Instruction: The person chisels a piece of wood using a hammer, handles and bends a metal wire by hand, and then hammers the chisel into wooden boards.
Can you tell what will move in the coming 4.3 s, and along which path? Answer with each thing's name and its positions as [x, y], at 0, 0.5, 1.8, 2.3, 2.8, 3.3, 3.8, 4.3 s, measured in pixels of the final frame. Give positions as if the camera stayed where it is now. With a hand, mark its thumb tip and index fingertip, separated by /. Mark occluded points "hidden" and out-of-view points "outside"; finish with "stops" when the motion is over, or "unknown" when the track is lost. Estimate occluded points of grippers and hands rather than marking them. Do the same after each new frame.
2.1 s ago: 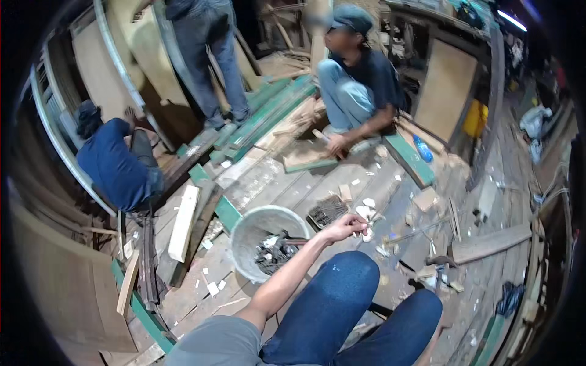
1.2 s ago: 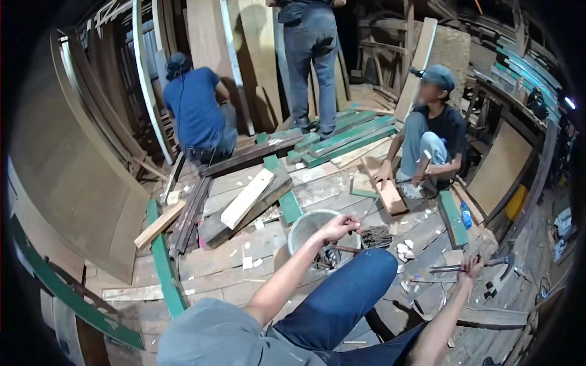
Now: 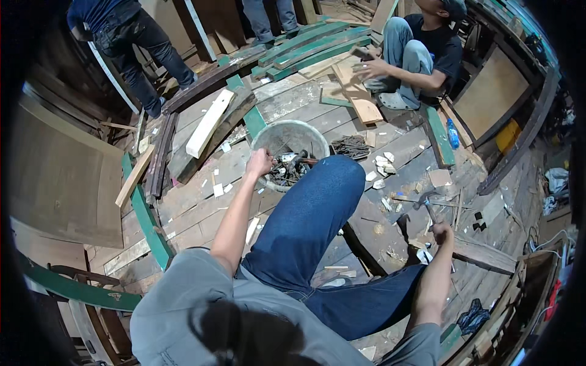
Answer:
claw hammer: [438, 226] [435, 232] [434, 239] [430, 241] [429, 239] [429, 238] [431, 242] [433, 243]
left hand: [272, 157]/[270, 158] [315, 136]/[313, 133] [336, 130]/[335, 130] [333, 129]/[331, 131] [326, 138]/[328, 136] [333, 141]/[336, 139] [332, 137]/[333, 136] [338, 140]/[340, 137]
right hand: [431, 228]/[433, 229] [425, 240]/[431, 241] [428, 241]/[431, 243] [421, 242]/[425, 243] [424, 239]/[426, 240] [424, 238]/[427, 241] [426, 243]/[428, 243] [423, 243]/[427, 244]

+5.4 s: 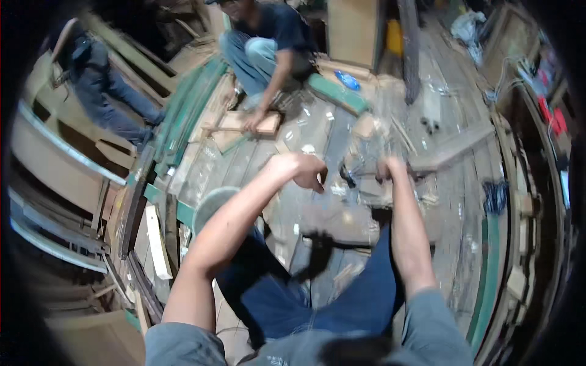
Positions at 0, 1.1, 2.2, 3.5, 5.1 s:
claw hammer: [383, 174] [405, 176] [395, 176] [383, 175] [389, 180]
left hand: [320, 194]/[319, 182] [313, 212]/[310, 208] [314, 219]/[312, 211] [319, 221]/[321, 210] [295, 137]/[295, 123]
right hand: [377, 178]/[379, 174] [394, 188]/[400, 184] [391, 190]/[389, 185] [379, 187]/[382, 183] [388, 190]/[388, 186]

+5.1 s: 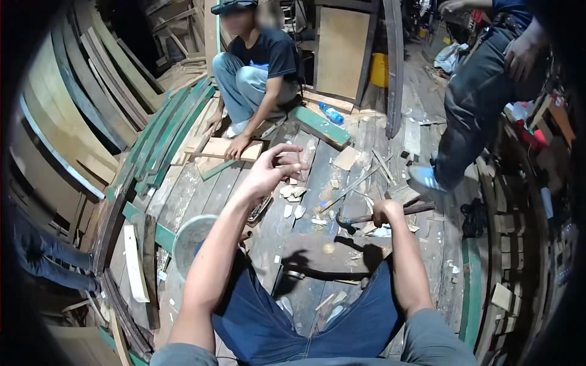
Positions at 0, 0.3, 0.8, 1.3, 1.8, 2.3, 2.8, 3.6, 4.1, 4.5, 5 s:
left hand: [303, 167]/[303, 153] [297, 162]/[299, 156] [293, 158]/[296, 160] [284, 157]/[289, 155] [271, 144]/[285, 150] [275, 152]/[285, 155] [272, 146]/[280, 156] [270, 141]/[280, 148] [280, 144]/[290, 148] [234, 130]/[234, 127] [201, 243]/[200, 240]
right hand: [380, 225]/[380, 221] [379, 222]/[380, 218] [377, 227]/[380, 222] [375, 226]/[378, 221] [373, 224]/[375, 217] [371, 227]/[372, 221] [372, 227]/[374, 222] [372, 225]/[376, 219] [373, 225]/[378, 220] [369, 227]/[374, 221] [369, 228]/[372, 223]

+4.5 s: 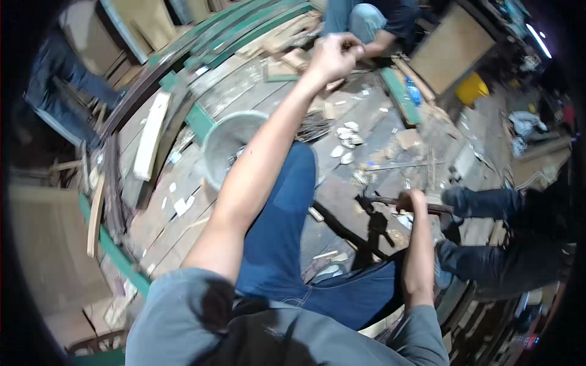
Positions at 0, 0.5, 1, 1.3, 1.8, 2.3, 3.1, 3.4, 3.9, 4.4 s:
claw hammer: [406, 204] [406, 203] [402, 205] [400, 206] [403, 208] [398, 200] [400, 210] [400, 209] [398, 204] [394, 197]
left hand: [357, 52]/[356, 50] [241, 142]/[240, 139] [306, 113]/[307, 110] [303, 114]/[304, 111] [290, 126]/[290, 122] [290, 91]/[290, 89] [277, 126]/[276, 127] [279, 123]/[278, 122] [292, 107]/[290, 108] [308, 108]/[299, 105]
right hand: [398, 209]/[404, 207] [399, 210]/[403, 207] [397, 211]/[399, 208] [396, 210]/[396, 207] [396, 213]/[400, 212] [395, 210]/[392, 205] [394, 213]/[395, 211] [393, 210]/[394, 208] [387, 206]/[388, 202] [384, 202]/[384, 198]

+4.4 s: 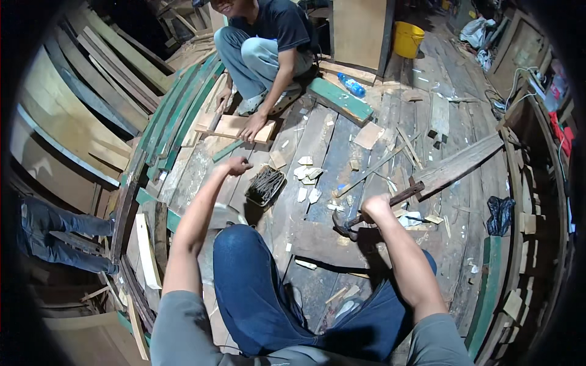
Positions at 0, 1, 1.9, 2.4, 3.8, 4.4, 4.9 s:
claw hammer: [377, 209] [373, 214] [371, 211] [352, 201] [408, 199] [406, 204] [405, 204]
thin metal wire: [385, 178] [385, 178] [385, 178] [385, 178] [336, 167] [339, 169] [346, 176]
left hand: [254, 167]/[248, 167] [286, 165]/[279, 163] [281, 156]/[277, 156] [247, 152]/[251, 153] [284, 190]/[282, 181] [279, 193]/[278, 180] [291, 204]/[291, 196]
right hand: [369, 220]/[368, 214] [362, 220]/[362, 221] [360, 217]/[360, 217] [349, 210]/[347, 206] [407, 176]/[390, 174] [403, 178]/[395, 176] [406, 176]/[397, 175]

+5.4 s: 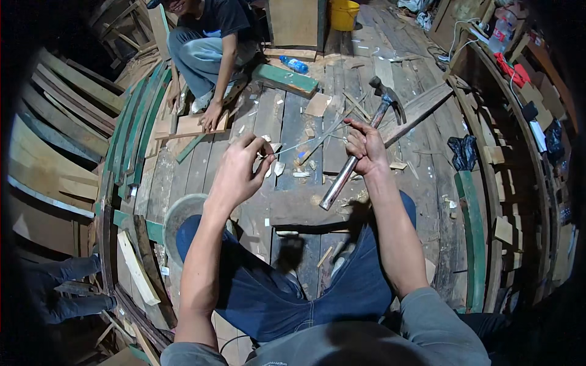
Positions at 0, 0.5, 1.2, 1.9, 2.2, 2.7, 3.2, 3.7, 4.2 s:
claw hammer: [361, 145] [358, 150] [356, 147] [356, 146] [352, 146] [351, 146] [355, 143] [352, 145] [341, 151]
thin metal wire: [306, 141] [308, 140] [307, 140] [307, 138] [303, 142] [304, 145] [305, 140] [303, 144] [308, 153]
left hand: [271, 157]/[266, 151] [279, 156]/[275, 151] [281, 154]/[276, 155] [280, 158]/[278, 157] [279, 163]/[276, 162] [274, 165]/[273, 162] [278, 164]/[274, 159] [276, 166]/[274, 163] [294, 172]/[293, 167]
right hand: [356, 120]/[347, 120] [352, 122]/[342, 119] [347, 123]/[336, 122] [349, 120]/[338, 119] [343, 121]/[333, 122] [340, 121]/[332, 122] [346, 121]/[339, 121] [340, 120]/[340, 125] [327, 126]/[333, 135]

